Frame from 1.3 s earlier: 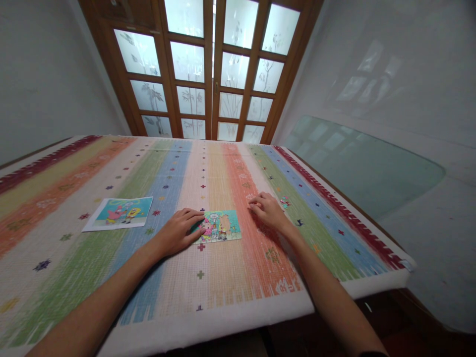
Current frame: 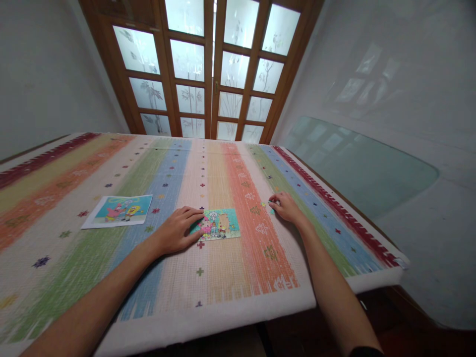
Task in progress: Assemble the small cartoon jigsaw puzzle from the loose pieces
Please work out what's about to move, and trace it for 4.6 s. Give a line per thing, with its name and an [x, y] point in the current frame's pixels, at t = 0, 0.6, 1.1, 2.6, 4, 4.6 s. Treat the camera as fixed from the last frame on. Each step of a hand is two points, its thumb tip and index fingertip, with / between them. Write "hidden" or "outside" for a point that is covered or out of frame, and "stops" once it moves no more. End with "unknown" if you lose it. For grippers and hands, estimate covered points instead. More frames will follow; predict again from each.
small multicolored jigsaw piece: [270, 203] [265, 204] [226, 228] stops
right hand: [270, 204]/[268, 204] [267, 203]/[263, 202] [228, 227]/[227, 227] [296, 201]/[287, 195] [286, 206]/[282, 204] [280, 207]/[285, 209]

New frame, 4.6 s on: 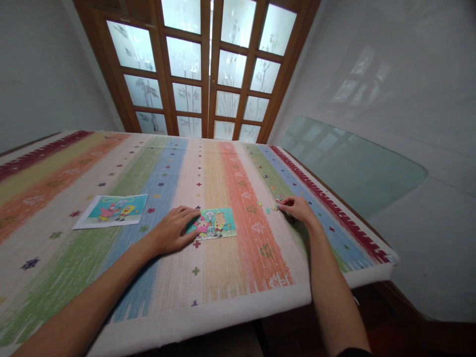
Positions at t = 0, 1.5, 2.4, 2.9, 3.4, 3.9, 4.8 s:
small pale jigsaw piece: [277, 202] [217, 216] [218, 215] hidden hidden hidden hidden
small turquoise jigsaw piece: [268, 211] [268, 211] [268, 211] [267, 209] [266, 210] [222, 216] [221, 217]
right hand: [276, 206]/[281, 208] [219, 217]/[215, 218] [221, 212]/[219, 214] [267, 208]/[267, 209] [265, 213]/[267, 209] [222, 217]/[224, 214] [222, 216]/[222, 218]

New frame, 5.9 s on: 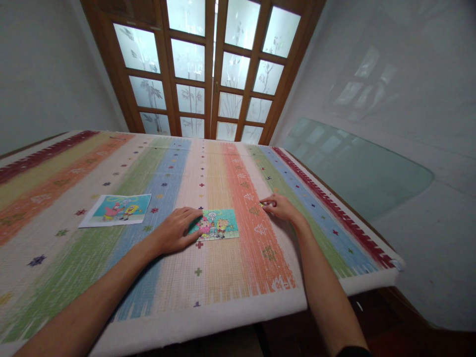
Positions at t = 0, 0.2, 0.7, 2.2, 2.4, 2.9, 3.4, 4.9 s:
small yellow jigsaw piece: [262, 203] [263, 206] [264, 207] [230, 210] [221, 218] [220, 220] [227, 210] [224, 221]
left hand: [202, 231]/[206, 217] [202, 231]/[205, 218] [201, 230]/[203, 213] [191, 222]/[204, 212] [192, 223]/[203, 213] [198, 225]/[202, 215] [201, 228]/[204, 214] [204, 233]/[203, 213]
right hand: [264, 207]/[259, 205] [263, 208]/[262, 207] [263, 209]/[263, 208] [230, 213]/[229, 211] [220, 222]/[220, 220] [220, 222]/[219, 222] [228, 211]/[224, 213] [225, 222]/[223, 222]

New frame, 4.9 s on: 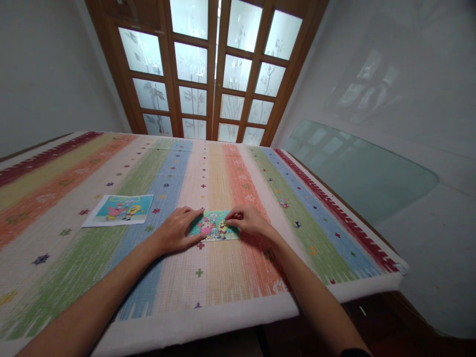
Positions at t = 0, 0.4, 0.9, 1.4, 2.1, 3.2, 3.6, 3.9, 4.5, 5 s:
small pink patterned jigsaw piece: hidden hidden hidden [279, 204] [264, 206] [207, 223] [207, 225] hidden hidden hidden
small pink and teal jigsaw piece: [283, 204] [283, 204] [283, 204] [283, 204] [283, 204] [283, 204] [283, 204] [283, 204] [284, 203] [272, 202]
right hand: [226, 223]/[224, 223] [227, 223]/[225, 224] [226, 221]/[228, 222] [280, 201]/[277, 201] [264, 203]/[266, 205] [206, 225]/[208, 226] [208, 228]/[208, 229] [228, 207]/[223, 206] [285, 201]/[283, 201] [272, 200]/[276, 201]

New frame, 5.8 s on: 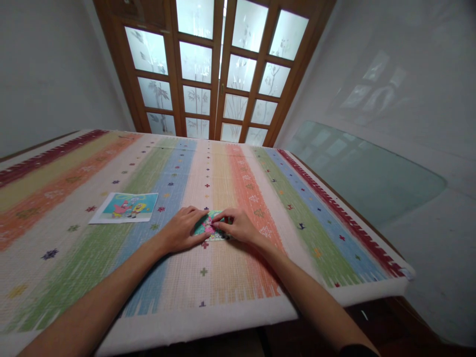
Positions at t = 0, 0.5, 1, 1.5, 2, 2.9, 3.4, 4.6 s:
left hand: [209, 233]/[210, 216] [209, 233]/[211, 216] [209, 232]/[211, 216] [209, 232]/[210, 216] [209, 233]/[210, 214] [203, 237]/[206, 211] [200, 234]/[203, 210] [195, 223]/[199, 199]
right hand: [214, 225]/[211, 224] [214, 229]/[210, 230] [210, 233]/[204, 232] [212, 233]/[207, 234] [231, 215]/[224, 206] [237, 238]/[233, 212] [237, 238]/[236, 199] [240, 238]/[235, 206]

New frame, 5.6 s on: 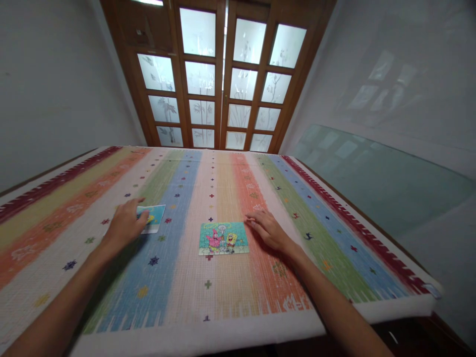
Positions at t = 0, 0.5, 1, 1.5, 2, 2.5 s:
cartoon reference picture sheet: [144, 218] [142, 220] [178, 199] [223, 202] [226, 205] [226, 205]
left hand: [147, 209]/[146, 201] [132, 223]/[122, 217] [163, 202]/[163, 198] [208, 205]/[210, 200] [207, 210]/[209, 204] [204, 253]/[209, 221]
right hand: [250, 222]/[243, 220] [250, 223]/[244, 222] [249, 225]/[244, 225] [249, 227]/[245, 226] [248, 228]/[244, 227] [243, 256]/[239, 227]

